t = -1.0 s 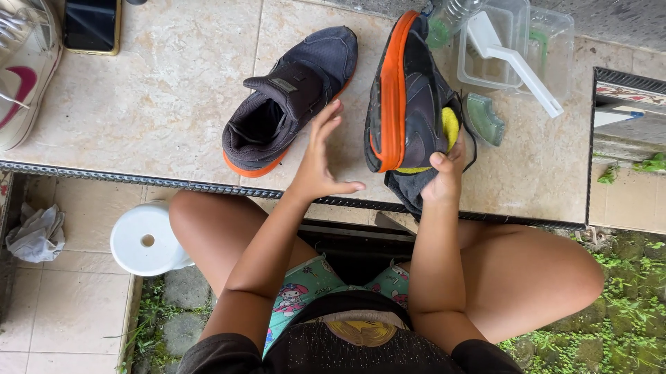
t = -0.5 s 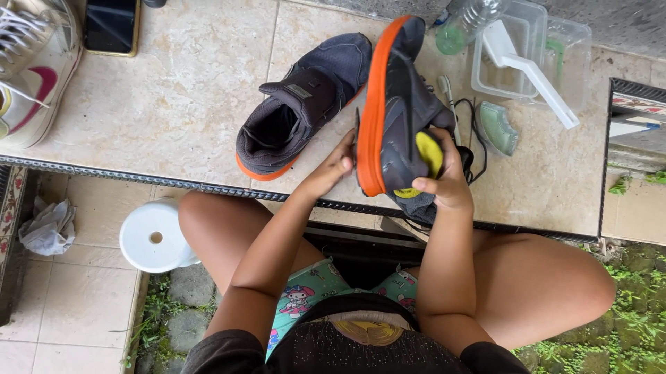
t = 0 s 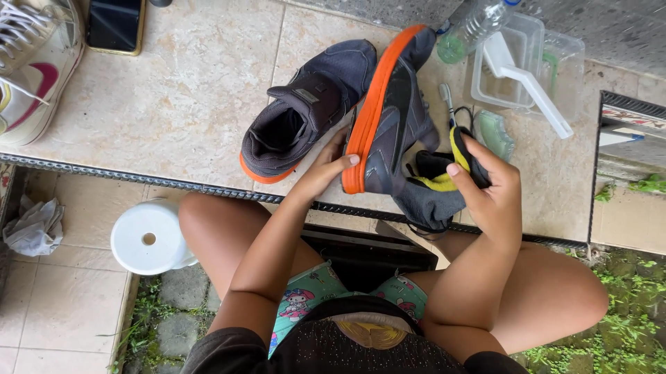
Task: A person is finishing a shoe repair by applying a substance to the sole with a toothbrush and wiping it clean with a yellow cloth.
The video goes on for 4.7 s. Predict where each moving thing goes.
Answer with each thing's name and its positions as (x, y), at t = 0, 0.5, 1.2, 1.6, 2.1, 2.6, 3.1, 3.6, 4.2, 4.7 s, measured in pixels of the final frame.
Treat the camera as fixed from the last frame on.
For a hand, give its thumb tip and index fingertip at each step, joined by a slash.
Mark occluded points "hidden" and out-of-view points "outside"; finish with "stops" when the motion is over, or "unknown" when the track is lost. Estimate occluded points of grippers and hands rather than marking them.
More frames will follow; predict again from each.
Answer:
dark gray sneaker with orange sole: (389, 116) (394, 119) (401, 121) (400, 121) (397, 127) (394, 130) (396, 133) (394, 132) (397, 123) (398, 129)
yellow and dark gray cloth: (442, 187) (414, 178) (411, 176) (415, 175) (418, 174) (417, 176) (427, 174) (438, 157) (417, 181) (425, 180)
left hand: (358, 157)/(354, 125) (360, 163)/(356, 127) (367, 173)/(360, 137) (368, 173)/(361, 137) (368, 174)/(362, 135) (369, 170)/(362, 130) (366, 170)/(361, 131) (364, 169)/(359, 133) (365, 167)/(359, 134) (347, 142)/(360, 131)
right hand: (450, 161)/(455, 134) (376, 179)/(367, 155) (389, 181)/(380, 144) (385, 181)/(376, 154) (401, 147)/(394, 122) (392, 150)/(392, 124) (437, 116)/(411, 105) (460, 96)/(441, 65) (403, 146)/(384, 130) (363, 197)/(350, 187)

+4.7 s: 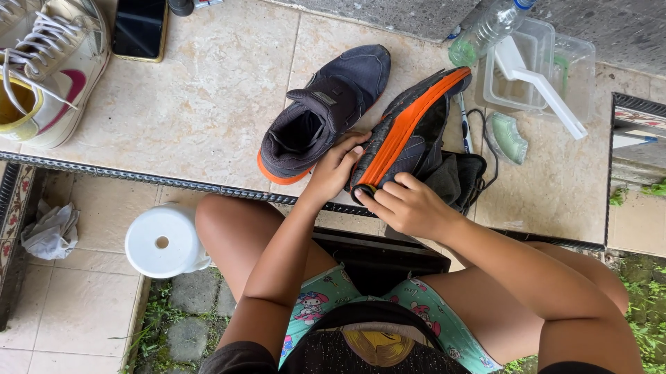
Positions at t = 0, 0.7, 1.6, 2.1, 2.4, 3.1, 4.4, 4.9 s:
dark gray sneaker with orange sole: (410, 133) (412, 129) (413, 125) (411, 126) (412, 128) (397, 112) (428, 132) (425, 133)
dark gray sneaker with orange sole: (323, 112) (323, 112) (323, 112) (323, 112) (323, 112) (323, 112) (325, 111) (351, 133)
yellow and dark gray cloth: (437, 183) (442, 184) (447, 177) (434, 175) (441, 175) (459, 165) (487, 137) (487, 137)
left hand: (359, 146)/(372, 136) (370, 152)/(372, 136) (362, 142)/(372, 132) (355, 142)/(370, 133) (372, 167)/(369, 135) (345, 144)/(381, 121) (292, 151)/(273, 106) (324, 180)/(317, 122)
right hand: (375, 199)/(362, 190) (380, 189)/(367, 186) (383, 188)/(370, 183) (406, 174)/(388, 172) (397, 179)/(381, 177) (471, 135)/(483, 98) (427, 194)/(446, 178) (421, 202)/(438, 186)

